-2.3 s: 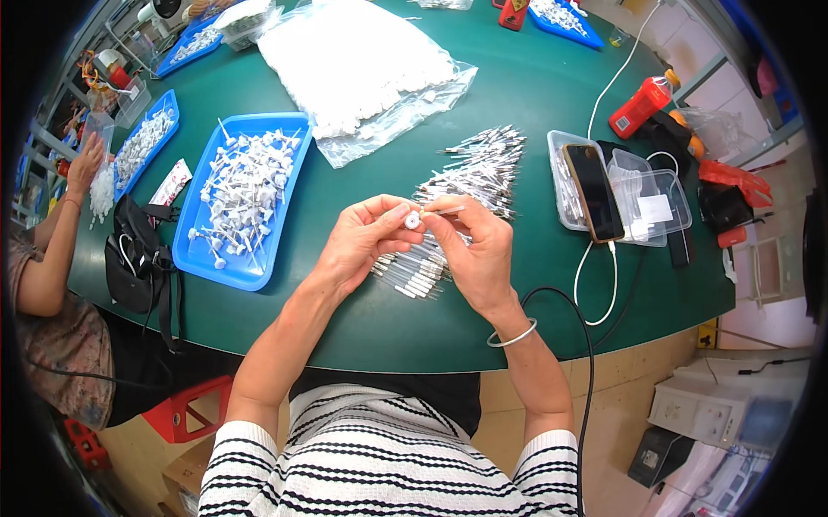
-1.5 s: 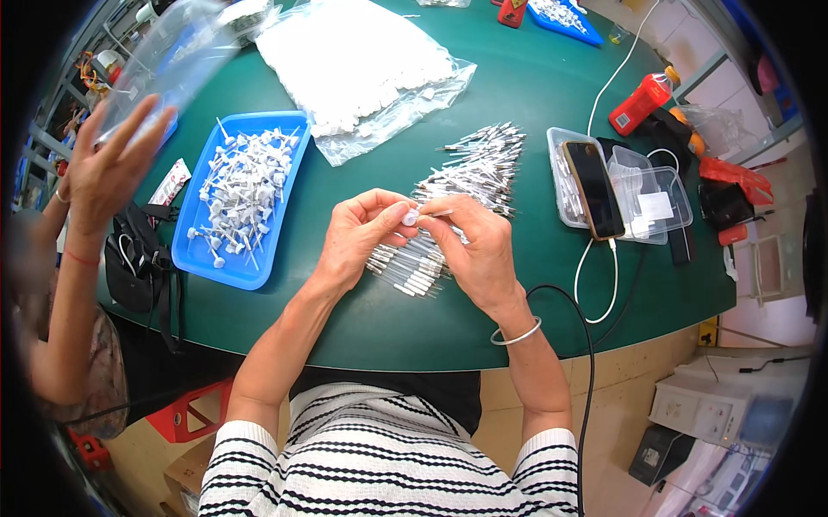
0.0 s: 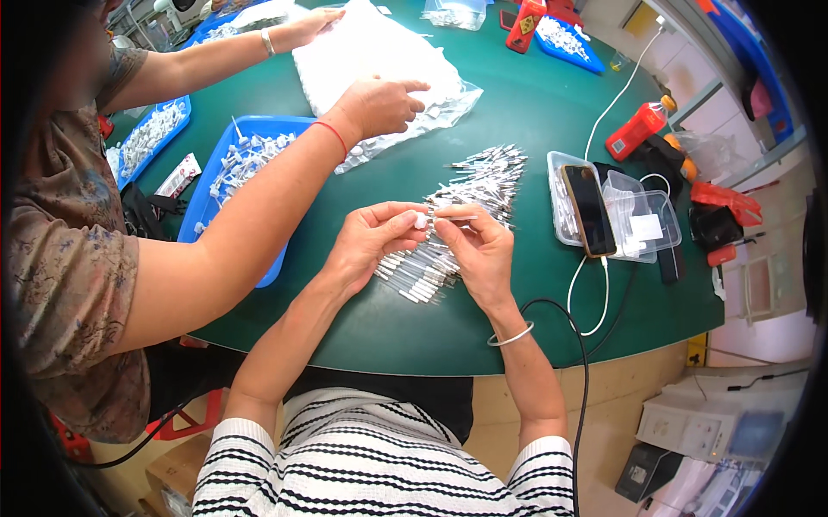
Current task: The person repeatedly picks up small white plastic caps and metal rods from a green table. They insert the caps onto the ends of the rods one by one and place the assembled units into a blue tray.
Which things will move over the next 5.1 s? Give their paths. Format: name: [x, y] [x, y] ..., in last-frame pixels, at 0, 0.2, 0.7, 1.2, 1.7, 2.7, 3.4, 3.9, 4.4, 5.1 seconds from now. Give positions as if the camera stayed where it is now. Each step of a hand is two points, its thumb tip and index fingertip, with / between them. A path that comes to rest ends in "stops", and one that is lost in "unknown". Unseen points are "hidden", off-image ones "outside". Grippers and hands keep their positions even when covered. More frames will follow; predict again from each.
small white plastic cap: [420, 221] [421, 222] [426, 218] [428, 220] [427, 225] [436, 224] [430, 227] [434, 229] [423, 232] [429, 237]
thin metal rod with white sleeve: [452, 218] [450, 221] [449, 225] [436, 224] [433, 228] [417, 225] hidden hidden hidden hidden
left hand: [412, 216]/[423, 210] [415, 219]/[423, 211] [420, 226]/[420, 201] [418, 227]/[423, 211] [420, 234]/[421, 215] [428, 234]/[429, 209] [417, 231]/[416, 229] [411, 214]/[411, 213] [416, 229]/[406, 225] [415, 220]/[412, 227]
right hand: [439, 224]/[438, 215] [438, 225]/[436, 216] [437, 230]/[433, 217] [440, 228]/[439, 226] [436, 231]/[438, 230] [438, 229]/[433, 222] [431, 238]/[438, 225] [438, 234]/[444, 223] [436, 234]/[439, 228] [425, 242]/[435, 234]

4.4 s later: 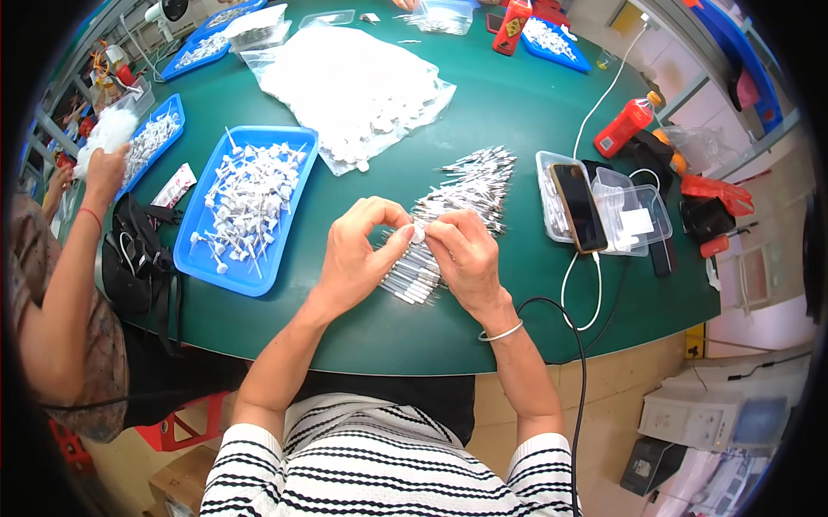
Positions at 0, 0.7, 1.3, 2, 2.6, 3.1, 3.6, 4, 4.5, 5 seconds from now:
thin metal rod with white sleeve: hidden hidden hidden hidden hidden hidden [431, 240] [449, 223] [485, 193] [490, 191]
thin metal rod with white sleeve: hidden hidden hidden hidden hidden hidden [413, 238] [417, 223] [355, 185] [355, 185]
left hand: [410, 231]/[400, 228] [408, 223]/[406, 230] [415, 231]/[405, 229] [424, 235]/[412, 243] [289, 198]/[284, 196] [413, 242]/[416, 236] [414, 241]/[416, 232] [417, 231]/[420, 223] [358, 166]/[361, 161] [391, 215]/[385, 209]
right hand: [429, 236]/[432, 230] [419, 243]/[428, 236] [424, 243]/[433, 235] [425, 246]/[428, 237] [456, 213]/[454, 207] [447, 247]/[446, 242] [438, 246]/[443, 241] [449, 230]/[448, 202] [474, 195]/[468, 190] [477, 195]/[470, 190]

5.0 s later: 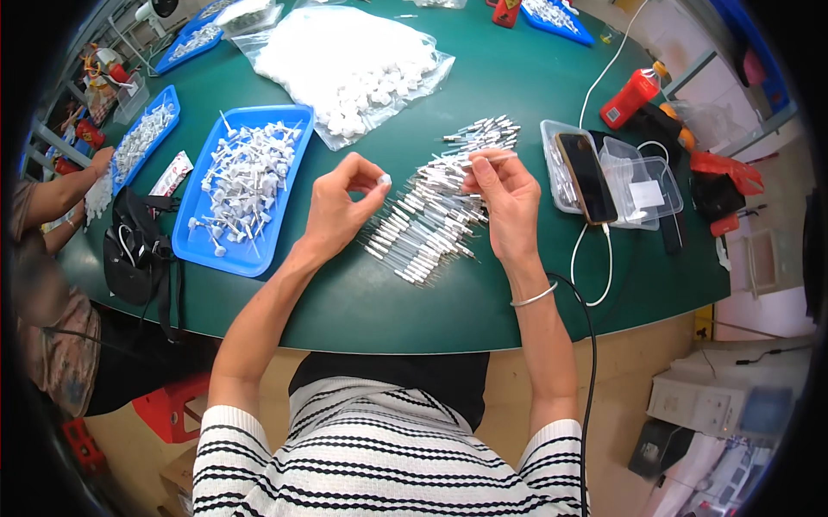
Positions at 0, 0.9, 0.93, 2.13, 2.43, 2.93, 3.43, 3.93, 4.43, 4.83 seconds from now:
thin metal rod with white sleeve: [490, 158] [446, 182] [446, 182] [440, 189] [438, 191] [435, 193] [434, 195] stops
small white plastic cap: [384, 180] [405, 201] [404, 200] [403, 202] stops
left hand: [388, 188]/[381, 182] [398, 205]/[407, 189] [397, 204]/[407, 189] stops
right hand: [476, 162]/[470, 158] [435, 185]/[429, 181] [435, 186]/[429, 182] [422, 195]/[427, 191] [420, 196]/[425, 191] [418, 198]/[424, 192] [417, 199]/[423, 194] stops

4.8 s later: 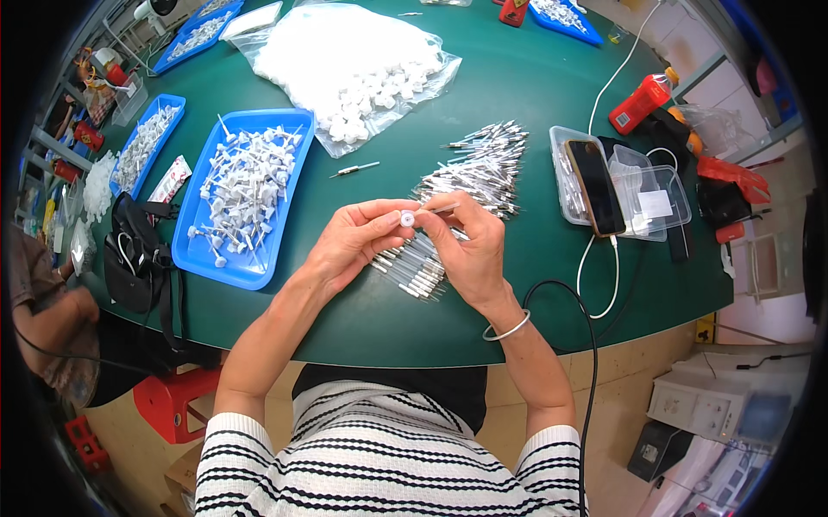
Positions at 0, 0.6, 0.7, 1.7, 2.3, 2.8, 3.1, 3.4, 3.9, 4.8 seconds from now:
thin metal rod with white sleeve: [436, 211] [434, 210] [434, 210] [430, 214] [429, 216] [418, 216] [419, 219] [416, 222] [414, 219] [396, 217]

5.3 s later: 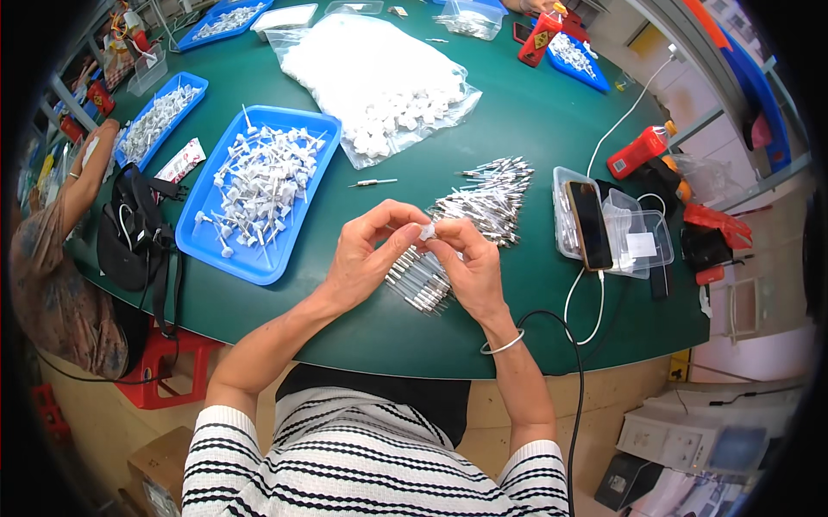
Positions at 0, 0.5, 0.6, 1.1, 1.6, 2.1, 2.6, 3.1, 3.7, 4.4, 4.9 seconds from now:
thin metal rod with white sleeve: [373, 182] [373, 182] [373, 182] [373, 182] [373, 182] [373, 182] [373, 182] [373, 182] [373, 179] [373, 177] [482, 215]
small white plastic cap: [427, 231] [425, 231] [424, 232] [421, 236] [428, 235] [430, 237] [431, 237] [429, 239] [386, 197] hidden hidden
left hand: [417, 230]/[421, 224] [411, 227]/[415, 225] [410, 228]/[413, 226] [409, 232]/[409, 226] [415, 229]/[419, 233] [415, 225]/[423, 232] [417, 228]/[426, 238] [414, 232]/[422, 243] [368, 184]/[369, 197] [364, 182]/[357, 180] [418, 186]/[413, 180]
right hand: [431, 243]/[430, 234] [434, 241]/[437, 230] [434, 241]/[439, 229] [433, 243]/[437, 230] [436, 242]/[441, 230] [436, 240]/[443, 230] [433, 243]/[441, 233] [434, 242]/[440, 233] [460, 233]/[468, 214] [463, 221]/[464, 208] [463, 225]/[462, 217]

